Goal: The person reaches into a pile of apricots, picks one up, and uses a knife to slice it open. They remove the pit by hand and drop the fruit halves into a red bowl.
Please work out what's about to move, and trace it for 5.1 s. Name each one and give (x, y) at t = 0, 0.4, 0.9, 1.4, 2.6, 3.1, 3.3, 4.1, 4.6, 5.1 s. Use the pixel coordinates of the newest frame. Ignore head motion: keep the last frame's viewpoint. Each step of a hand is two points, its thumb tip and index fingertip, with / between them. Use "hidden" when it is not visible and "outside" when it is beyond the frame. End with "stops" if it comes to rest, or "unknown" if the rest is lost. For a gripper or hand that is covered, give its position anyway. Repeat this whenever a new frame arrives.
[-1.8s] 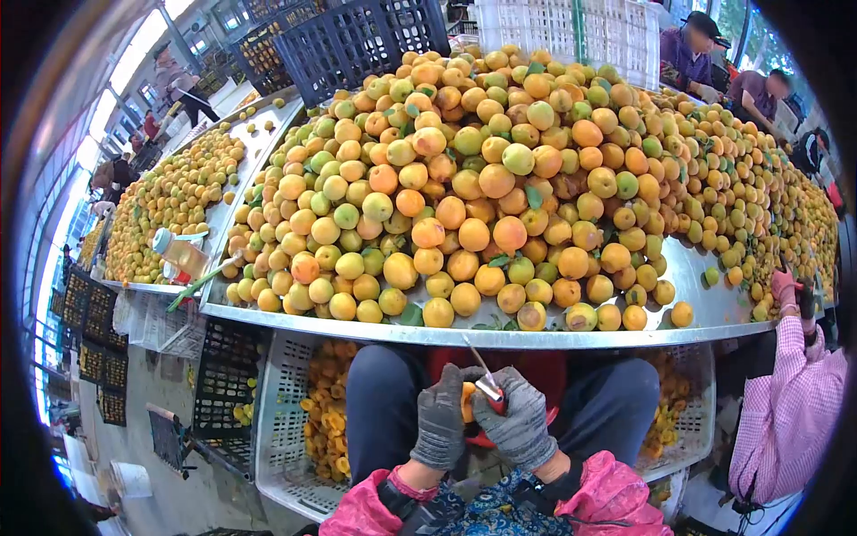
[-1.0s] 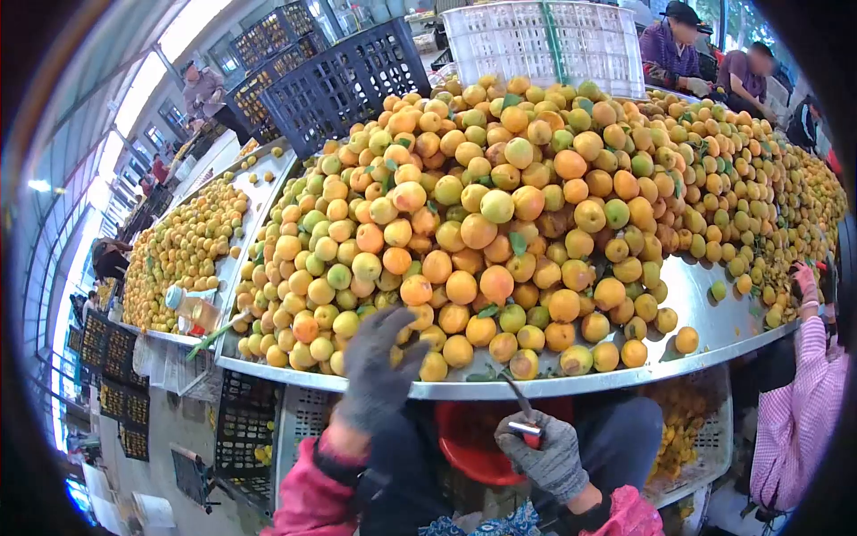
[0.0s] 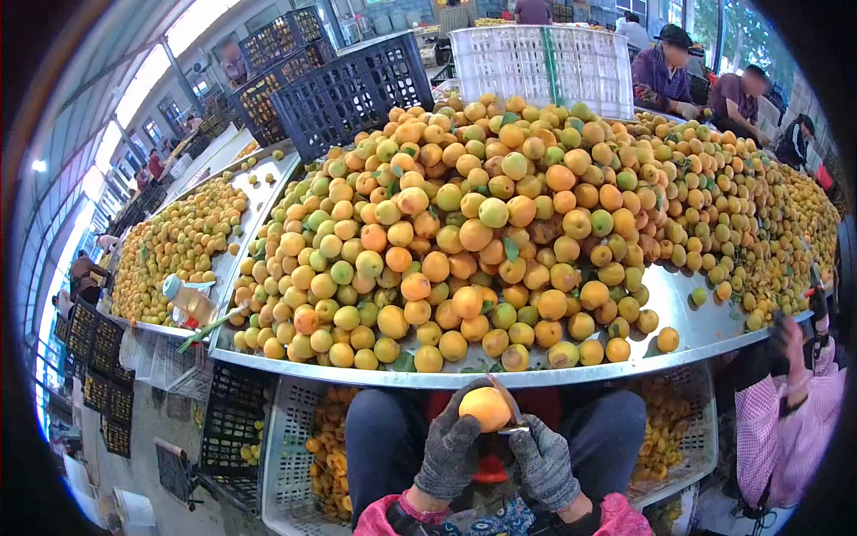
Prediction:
red-handled curved knife: (516, 422) (505, 460) (500, 462) hidden (513, 430) (492, 468) (536, 400) (494, 384) (494, 391) (492, 430)
orange apricot: (485, 409) (479, 447) (485, 467) (486, 432) (482, 439) (465, 457) (485, 475) (499, 487) (459, 451) (468, 449)
left hand: (478, 418)/(490, 392) (469, 456)/(490, 419) (475, 474)/(486, 447) (503, 454)/(485, 416) (467, 444)/(481, 434) (439, 431)/(476, 435) (460, 447)/(499, 460) (497, 475)/(506, 467) (438, 433)/(474, 425) (463, 448)/(478, 420)
right hand: (511, 433)/(507, 426) (505, 467)/(500, 455) (498, 479)/(501, 454) (493, 462)/(500, 421) (507, 445)/(506, 441) (486, 477)/(484, 445) (527, 413)/(508, 399) (503, 376)/(480, 395) (482, 402)/(477, 411) (476, 457)/(487, 431)

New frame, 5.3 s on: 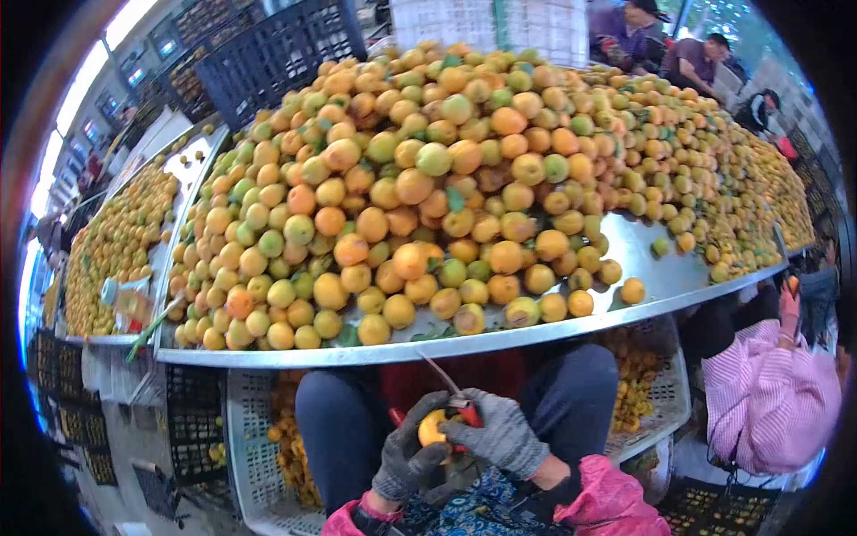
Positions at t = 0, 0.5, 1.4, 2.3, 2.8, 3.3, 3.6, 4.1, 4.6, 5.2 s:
red-handled curved knife: (459, 397) (408, 445) (561, 349) (565, 341) (533, 366) (515, 383) (508, 397) (491, 421) (480, 414) (468, 405)
orange apricot: (435, 430) (326, 454) hidden hidden hidden hidden hidden hidden hidden hidden
yellow-orange apricot: (506, 257) (506, 257) hidden (509, 257) (516, 333) (483, 359) (488, 383) (464, 411) (476, 423) (466, 404)
left hand: (446, 445)/(440, 398) (297, 436)/(321, 430) (522, 267)/(506, 241) (524, 276)/(503, 246) (509, 343)/(524, 328) (469, 366)/(496, 348) (482, 396)/(493, 360) (475, 437)/(472, 389) (462, 439)/(476, 402) (492, 418)/(464, 382)
right hand: (440, 427)/(454, 402) (414, 461)/(412, 441) (552, 358)/(533, 357) (562, 351)/(545, 348) (523, 377)/(519, 360) (507, 394)/(501, 384) (487, 413)/(487, 384) (486, 438)/(484, 412) (483, 440)/(482, 392) (478, 433)/(480, 376)

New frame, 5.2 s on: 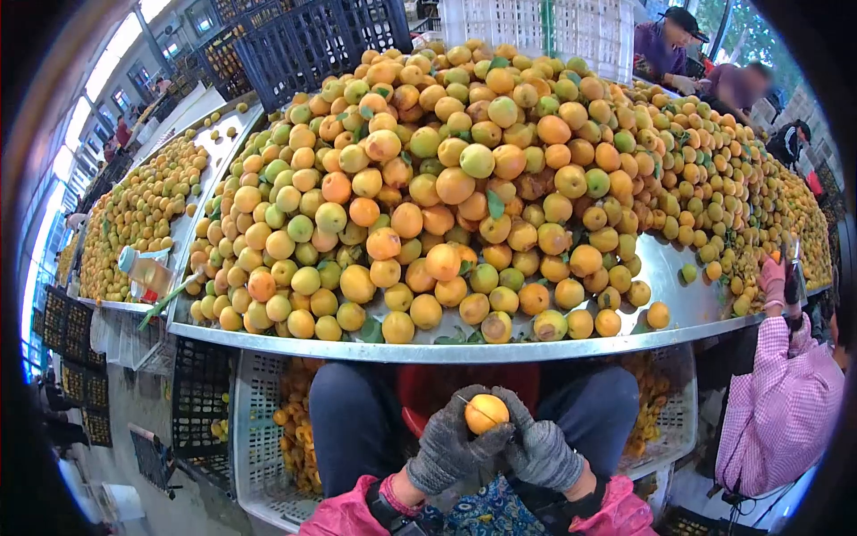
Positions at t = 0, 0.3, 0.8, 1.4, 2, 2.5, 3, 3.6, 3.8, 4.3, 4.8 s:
red-handled curved knife: (487, 415) (468, 411) (491, 422) (475, 463) (531, 428) (501, 414) (507, 412) (507, 399) (463, 421) (452, 458) (414, 499)
yellow-orange apricot: (486, 414) (477, 415) (460, 416) (454, 456) (477, 474) (480, 492) (473, 488) (435, 425) (422, 419) (430, 428) (389, 451)
left hand: (510, 431)/(487, 392) (496, 428)/(482, 394) (426, 395)/(461, 385) (426, 426)/(464, 425) (458, 437)/(482, 434) (466, 445)/(483, 439) (460, 437)/(475, 430) (395, 389)/(435, 393) (387, 392)/(424, 388) (392, 392)/(431, 401) (356, 407)/(400, 424)
right hand: (494, 444)/(503, 388) (490, 438)/(494, 389) (490, 424)/(479, 413) (460, 478)/(470, 447) (512, 436)/(489, 429) (476, 425)/(469, 434) (472, 425)/(464, 430) (468, 405)/(474, 401) (437, 440)/(457, 420) (441, 458)/(450, 436) (408, 501)/(401, 461)

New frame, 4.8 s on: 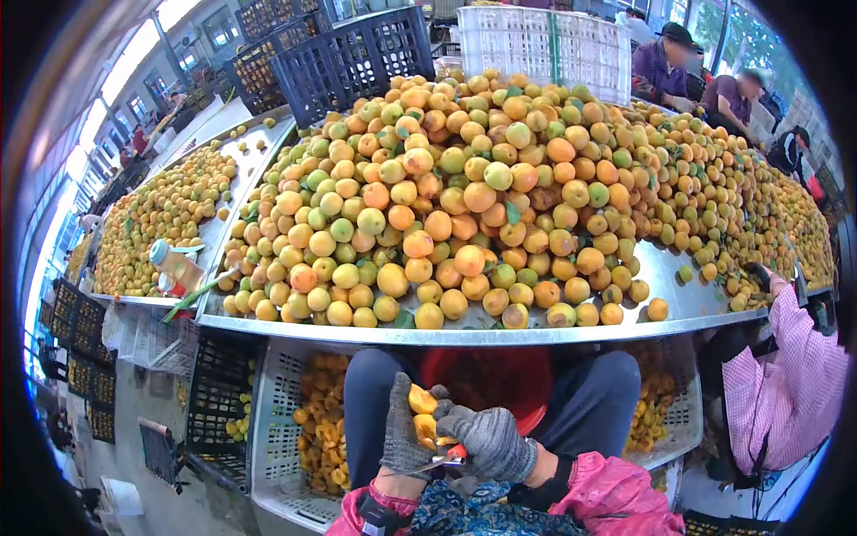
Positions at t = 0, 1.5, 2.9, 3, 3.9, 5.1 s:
red-handled curved knife: (447, 460) (539, 344) (536, 387) (540, 392) (518, 424) (529, 398)
blushed orange apricot: (469, 260) (473, 260) (522, 370) (528, 372) (494, 415) (494, 405)
left hand: (396, 376)/(435, 392) (478, 279)/(483, 238) (513, 374)/(533, 364) (523, 374)/(534, 362) (492, 434)/(501, 396) (506, 419)/(496, 388)
right hand: (441, 462)/(437, 423) (538, 356)/(531, 353) (528, 400)/(529, 389) (530, 401)/(529, 391) (521, 442)/(519, 398) (534, 409)/(513, 407)

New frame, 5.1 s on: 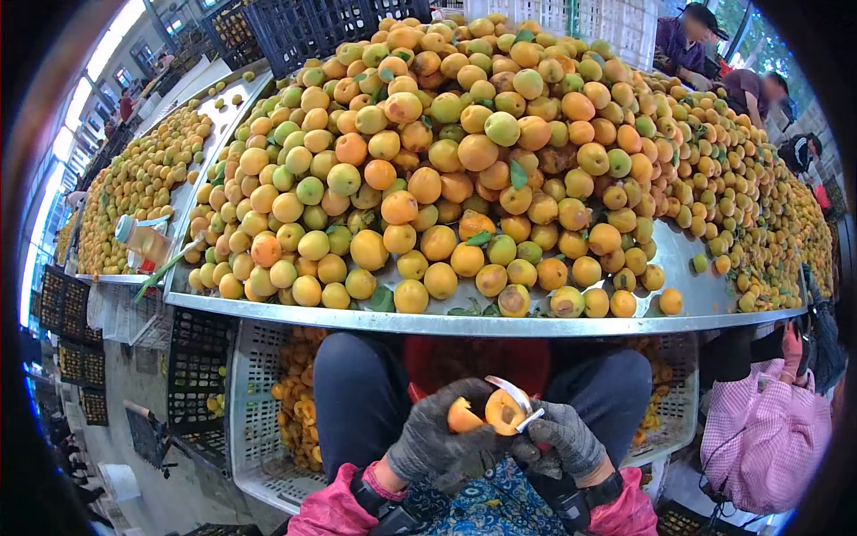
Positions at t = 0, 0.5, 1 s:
red-handled curved knife: (528, 410) (522, 413) (580, 390)
blushed orange apricot: (485, 414) (487, 439) (490, 462)
left hand: (499, 436)/(489, 394) (512, 464)/(505, 413) (509, 479)/(507, 439)
right hand: (534, 428)/(508, 416) (508, 440)/(505, 437) (601, 401)/(547, 386)

